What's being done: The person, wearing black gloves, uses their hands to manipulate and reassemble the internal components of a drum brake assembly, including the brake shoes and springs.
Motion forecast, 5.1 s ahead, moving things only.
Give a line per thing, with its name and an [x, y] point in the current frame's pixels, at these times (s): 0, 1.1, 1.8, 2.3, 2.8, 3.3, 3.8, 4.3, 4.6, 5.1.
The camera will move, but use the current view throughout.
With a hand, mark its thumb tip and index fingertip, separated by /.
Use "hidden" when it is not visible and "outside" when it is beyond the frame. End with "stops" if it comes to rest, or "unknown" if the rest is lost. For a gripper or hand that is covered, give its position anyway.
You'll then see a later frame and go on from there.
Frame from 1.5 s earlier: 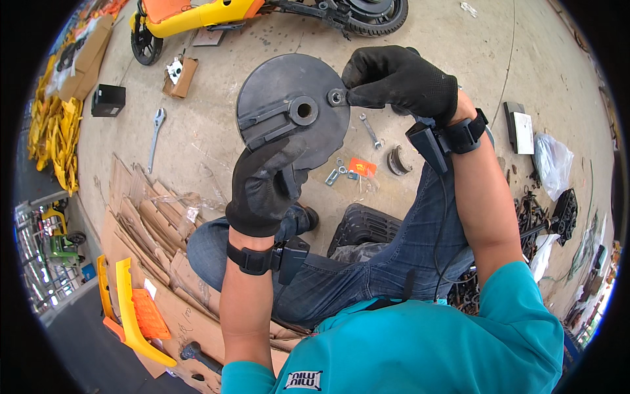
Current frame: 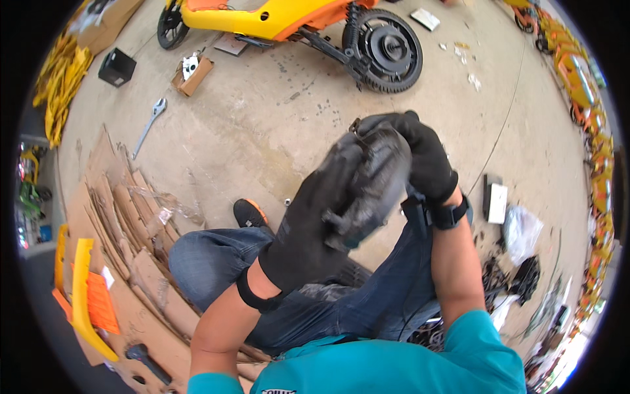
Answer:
round black drum brake backing plate: [374, 182] [380, 191] [367, 176] [361, 170] [350, 157] [349, 155] [364, 165] [354, 163] [351, 160] [305, 139]
black metal brake lever arm: [358, 128] [329, 145] hidden hidden hidden hidden hidden hidden hidden [343, 146]
left hand: [360, 218]/[348, 150] [366, 230]/[343, 159] [355, 212]/[326, 140] [356, 198]/[314, 132] [357, 195]/[301, 131] [348, 198]/[307, 132] [361, 209]/[322, 134] [358, 202]/[319, 134] [351, 194]/[319, 133] [314, 177]/[317, 153]
right hand: [374, 157]/[369, 132] [380, 142]/[347, 141] [361, 170]/[343, 142] [350, 184]/[338, 153] [355, 183]/[336, 165] [335, 179]/[327, 144] [355, 185]/[339, 152] [340, 181]/[332, 146] [334, 175]/[327, 150] [339, 158]/[340, 133]

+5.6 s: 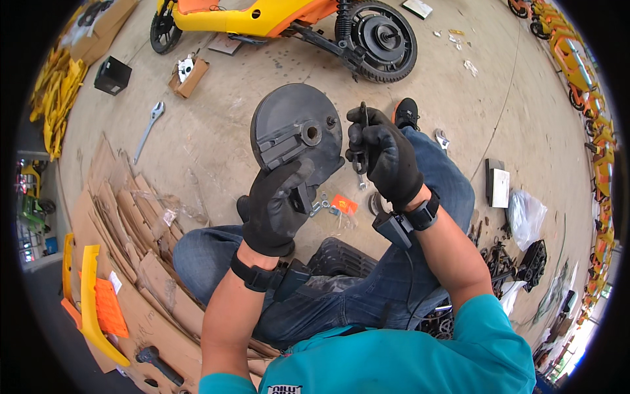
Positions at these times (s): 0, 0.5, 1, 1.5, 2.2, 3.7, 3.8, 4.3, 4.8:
round black drum brake backing plate: [296, 131] [322, 138] [331, 145] [334, 123] [317, 135] [315, 138] [320, 138] [325, 143] [331, 156]
black metal brake lever arm: [363, 138] [362, 148] [371, 141] [389, 122] [381, 122] hidden hidden [380, 128] [352, 124]
left hand: [306, 187]/[307, 168] [324, 175]/[302, 128] [331, 184]/[310, 130] [292, 153]/[320, 137] [324, 168]/[329, 147] [320, 177]/[326, 148] [314, 190]/[328, 161] [300, 178]/[307, 147] [325, 163]/[328, 152]
right hand: [366, 129]/[348, 117] [355, 124]/[345, 132] [352, 133]/[351, 141] [376, 130]/[370, 116] [366, 117]/[359, 119] [380, 100]/[371, 106] [382, 98]/[371, 108] [364, 120]/[358, 131] [336, 132]/[347, 131]

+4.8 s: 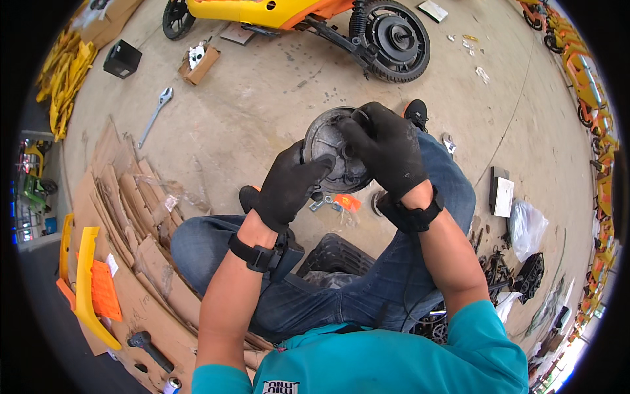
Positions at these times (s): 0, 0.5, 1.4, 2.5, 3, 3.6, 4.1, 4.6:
round black drum brake backing plate: [339, 151] [339, 151] [339, 113] [299, 126] [304, 133] [306, 134] [310, 139] [315, 143]
black metal brake lever arm: [362, 120] [362, 120] hidden hidden [379, 116] [373, 113] [372, 124] [365, 129]
left hand: [333, 157]/[336, 146] [331, 160]/[336, 147] [343, 171]/[313, 111] [284, 161]/[288, 125] [287, 161]/[288, 131] [294, 167]/[293, 138] [297, 171]/[299, 143] [302, 175]/[303, 144]
right hand: [345, 127]/[356, 127] [347, 124]/[356, 130] [358, 118]/[362, 130] [376, 112]/[358, 93] [372, 117]/[371, 101] [374, 129]/[367, 100] [374, 129]/[365, 104] [365, 140]/[364, 118]

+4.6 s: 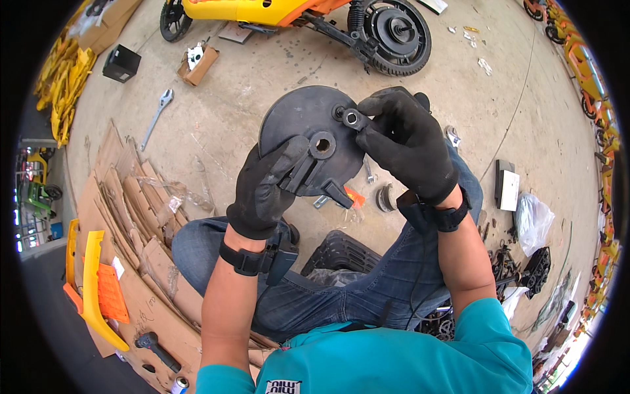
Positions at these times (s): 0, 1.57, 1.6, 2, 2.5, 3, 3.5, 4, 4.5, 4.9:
left hand: [301, 173]/[301, 142] [299, 184]/[303, 150] [299, 184]/[304, 151] [299, 180]/[312, 153] [292, 173]/[296, 146] [286, 168]/[290, 142] [292, 179]/[290, 148] [294, 175]/[292, 143] [297, 180]/[299, 146] [291, 175]/[296, 148]
right hand: [364, 136]/[362, 113] [365, 136]/[361, 115] [365, 136]/[361, 115] [361, 135]/[363, 122] [355, 127]/[357, 128] [364, 127]/[354, 116] [369, 127]/[358, 114] [372, 119]/[357, 109] [367, 130]/[361, 123] [367, 133]/[362, 127]

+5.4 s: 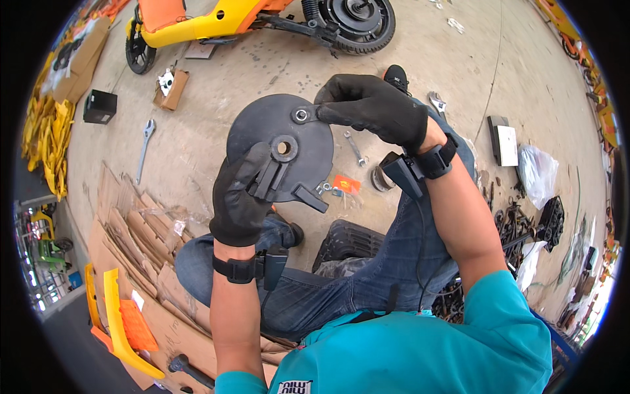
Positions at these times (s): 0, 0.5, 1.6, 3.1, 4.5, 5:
round black drum brake backing plate: [281, 148] [279, 150] [279, 153] [270, 141] [267, 135] [330, 176]
black metal brake lever arm: [317, 113] [315, 119] [321, 129] [315, 132] [341, 120] [322, 126]
left hand: [271, 175]/[263, 147] [271, 176]/[263, 149] [265, 178]/[258, 150] [252, 165]/[252, 140] [272, 176]/[275, 120] [347, 208]/[349, 147]
right hand: [322, 114]/[318, 112] [319, 120]/[321, 120] [324, 128]/[330, 132] [311, 128]/[321, 138] [325, 122]/[322, 107] [341, 121]/[320, 105]

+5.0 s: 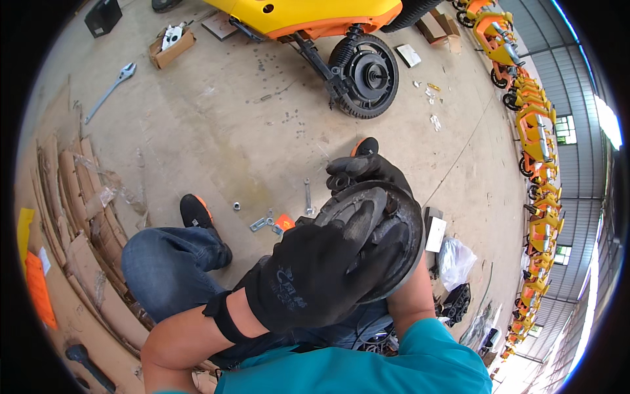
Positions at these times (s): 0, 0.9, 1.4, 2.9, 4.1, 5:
black metal brake lever arm: [341, 183] [345, 181] [345, 179] [344, 176] [355, 171] [371, 167]
left hand: [367, 266]/[403, 228] [375, 271]/[402, 244] [371, 262]/[401, 231] [369, 255]/[398, 216] [368, 259]/[399, 221] [385, 272]/[411, 239]
right hand: [362, 189]/[346, 165] [361, 174]/[340, 162] [365, 176]/[343, 162] [369, 182]/[350, 163] [375, 185]/[362, 155] [392, 172]/[385, 150]

